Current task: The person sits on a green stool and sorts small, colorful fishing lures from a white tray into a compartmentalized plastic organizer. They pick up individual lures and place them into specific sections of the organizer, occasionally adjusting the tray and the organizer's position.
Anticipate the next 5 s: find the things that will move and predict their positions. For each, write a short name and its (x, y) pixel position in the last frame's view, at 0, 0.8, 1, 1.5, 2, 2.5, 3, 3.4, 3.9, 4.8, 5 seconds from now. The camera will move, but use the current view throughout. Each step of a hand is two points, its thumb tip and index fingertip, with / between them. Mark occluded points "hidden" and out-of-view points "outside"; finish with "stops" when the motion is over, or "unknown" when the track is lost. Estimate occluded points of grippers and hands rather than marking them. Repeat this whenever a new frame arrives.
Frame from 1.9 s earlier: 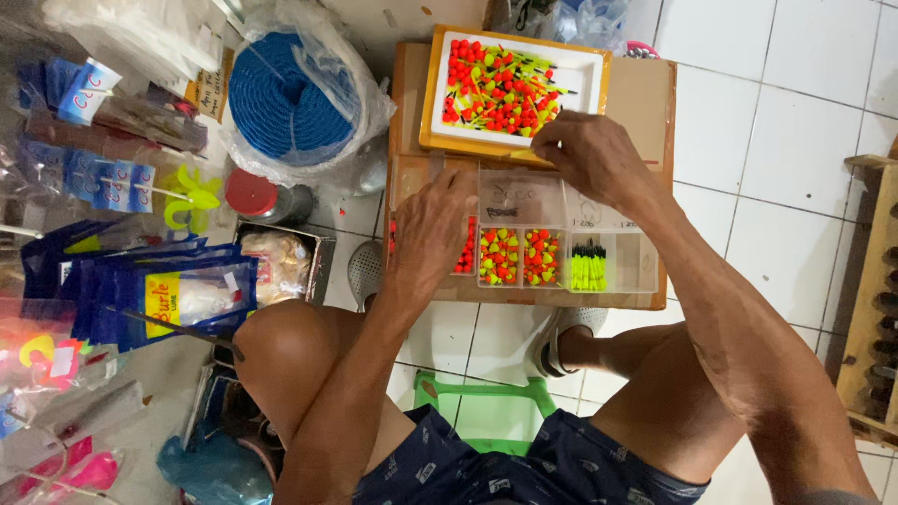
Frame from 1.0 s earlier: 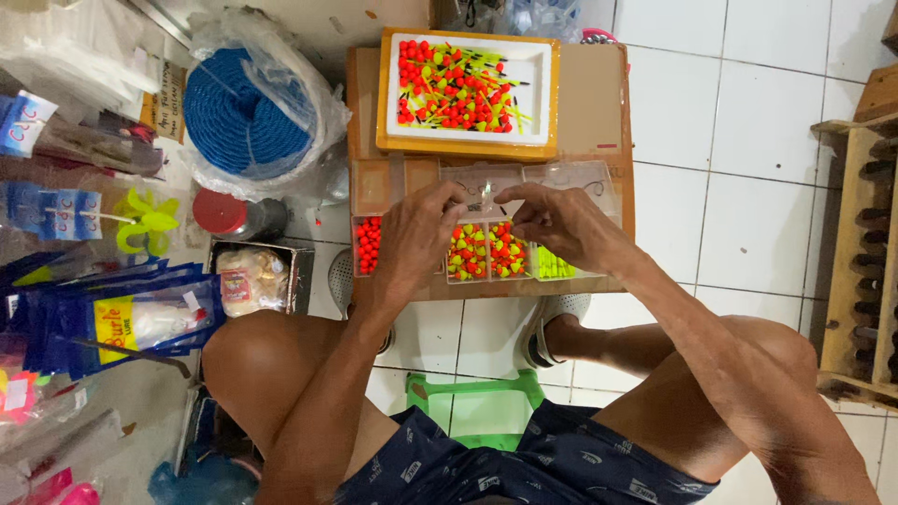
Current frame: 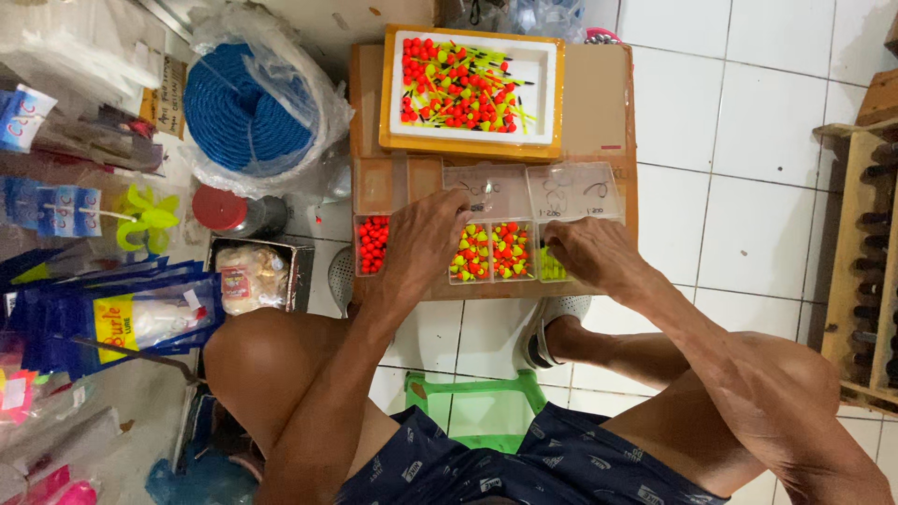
thin yellow float with black tip: (519, 81) (519, 81) (519, 81) (519, 106) (475, 176) (489, 215) (501, 219) (514, 222) (521, 230) (567, 235) (561, 247)
thin yellow float with black tip: (522, 116) hidden hidden hidden (474, 175) (486, 187) (492, 203) (500, 206) (506, 214) stops
left hand: (469, 212)/(466, 214) (464, 216)/(455, 220) (446, 224)/(455, 226) (465, 216)/(457, 218) (478, 183)/(481, 164) (492, 198)/(498, 193) (498, 214)/(506, 210) (508, 222)/(519, 210) (513, 237)/(514, 203) stops
right hand: (557, 248)/(554, 246) (527, 116)/(537, 109) (527, 116)/(540, 113) (523, 114)/(527, 118) (484, 193)/(480, 192) (502, 184)/(500, 175) (506, 203)/(505, 192) (517, 200)/(513, 188) (515, 217)/(508, 206) (574, 233)/(569, 226) (566, 247)/(565, 239)

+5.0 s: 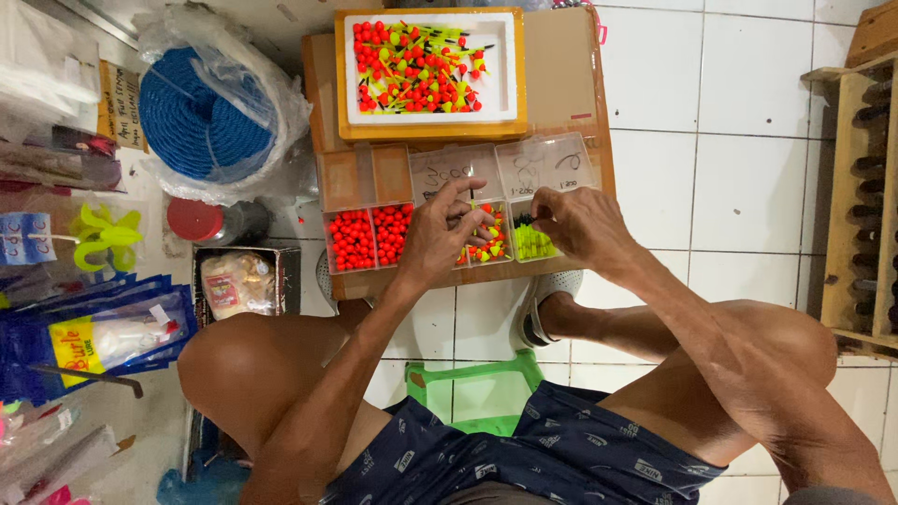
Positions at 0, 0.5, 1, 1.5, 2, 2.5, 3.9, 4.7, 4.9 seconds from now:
thin yellow float with black tip: (470, 198) (474, 199) (476, 201) (479, 204) (479, 204) (479, 203) (481, 207) (504, 214) (506, 221)
left hand: (479, 212)/(483, 182) (482, 212)/(485, 183) (481, 214)/(484, 187) (481, 217)/(487, 189) (482, 218)/(487, 189) (482, 218)/(488, 189) (483, 221)/(490, 193) (501, 244)/(508, 193) (509, 243)/(513, 192)
right hand: (540, 224)/(538, 216) (549, 234)/(545, 236) (545, 233)/(543, 245) (539, 228)/(542, 220) (542, 226)/(543, 224) (550, 222)/(547, 221) (562, 220)/(551, 209) (510, 221)/(499, 211) (512, 217)/(505, 214)

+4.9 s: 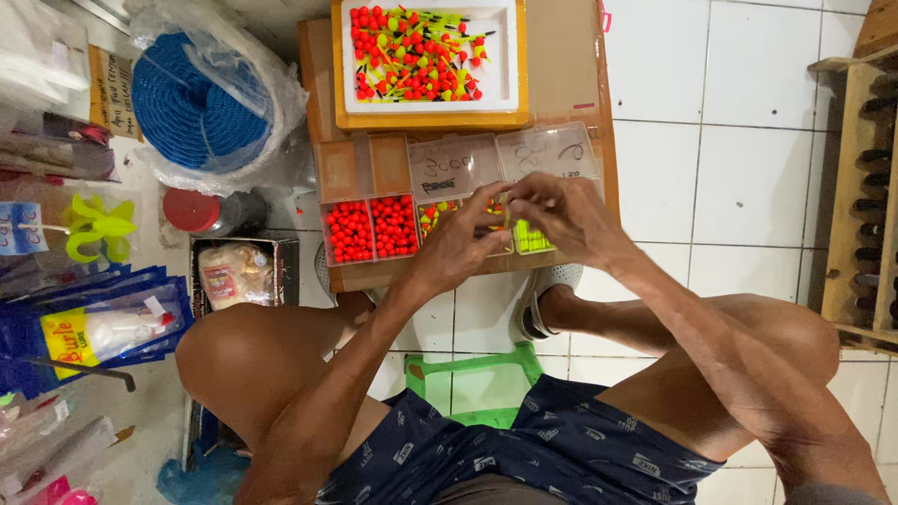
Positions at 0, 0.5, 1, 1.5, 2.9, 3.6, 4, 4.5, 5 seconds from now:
thin yellow float with black tip: (483, 35) (483, 35) (483, 35) (478, 36) (524, 206) hidden hidden hidden hidden
left hand: (509, 235)/(513, 183) (491, 219)/(500, 187) (492, 222)/(504, 203) (476, 224)/(487, 204) (477, 218)/(493, 199) (473, 223)/(483, 206) (472, 224)/(483, 203) (468, 223)/(476, 207) (466, 220)/(471, 205)
right hand: (513, 209)/(505, 205) (548, 215)/(541, 204) (511, 89)/(511, 88) (494, 33)/(484, 21) (533, 220)/(530, 212) (487, 75)/(489, 54) (468, 68)/(469, 48) (480, 49)/(480, 53) (484, 51)/(473, 35)

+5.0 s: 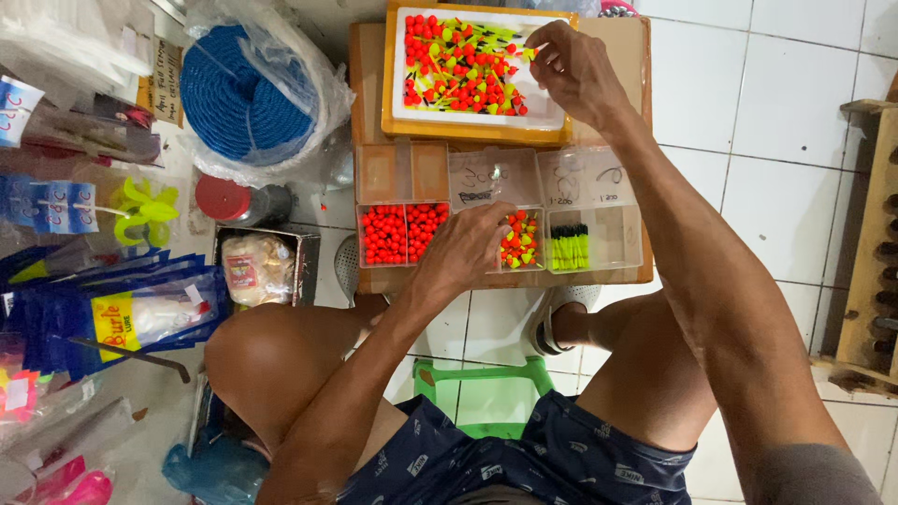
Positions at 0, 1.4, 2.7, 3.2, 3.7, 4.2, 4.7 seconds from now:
yellow teardrop float: hidden hidden (516, 88) (521, 88) (523, 87) (518, 196) (519, 218)
left hand: (507, 231)/(512, 217) (539, 336)/(545, 340) (530, 335)/(534, 340) (535, 335)/(537, 339) (534, 332)/(534, 346) (525, 333)/(535, 338) (524, 333)/(532, 340)
right hand: (538, 65)/(530, 49) (429, 226)/(420, 226) (523, 88)/(512, 88) (521, 93)/(520, 80) (530, 89)/(519, 79) (526, 198)/(511, 189) (523, 220)/(512, 214)

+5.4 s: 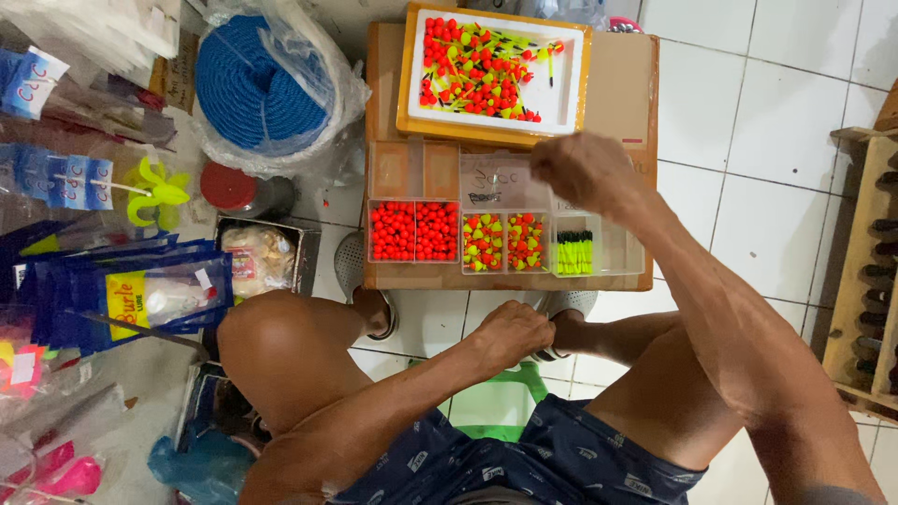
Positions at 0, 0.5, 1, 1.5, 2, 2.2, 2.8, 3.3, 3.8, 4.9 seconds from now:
thin yellow float with black tip: (550, 69) (550, 69) (542, 67) (563, 72) (576, 221) (581, 236) (570, 247) hidden hidden hidden
right hand: (538, 168)/(537, 173) (546, 77)/(566, 66) (560, 72)/(567, 74) (576, 82)/(579, 87) (592, 207)/(578, 203) (586, 229)/(578, 225) (570, 244)/(566, 240) (560, 155)/(564, 148) (538, 106)/(533, 110) (558, 93)/(547, 82)

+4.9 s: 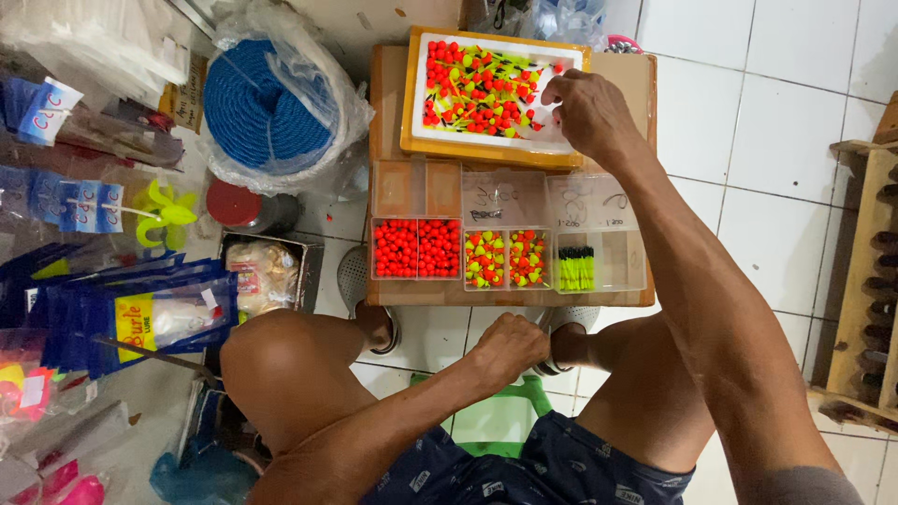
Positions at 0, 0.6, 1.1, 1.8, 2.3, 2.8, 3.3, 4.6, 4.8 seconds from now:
small red float: (556, 118) (554, 118) (554, 118) hidden hidden hidden hidden (417, 169) (405, 162)
small red float: (537, 126) (537, 126) (537, 126) (537, 126) (537, 126) hidden hidden (467, 220) hidden
left hand: (518, 350)/(526, 356) (678, 406)/(674, 394) (653, 394)/(683, 369) (463, 240)/(488, 222) (505, 242)/(505, 236) (503, 253)/(505, 255) (475, 200)/(488, 186) (413, 181)/(426, 167) (401, 176)/(412, 162)
right hand: (556, 111)/(546, 100) (451, 195)/(436, 189) (478, 199)/(476, 195) (571, 120)/(561, 101) (558, 115)/(555, 112) (532, 131)/(531, 126) (536, 125)/(529, 112) (459, 202)/(460, 230) (455, 232)/(448, 233)

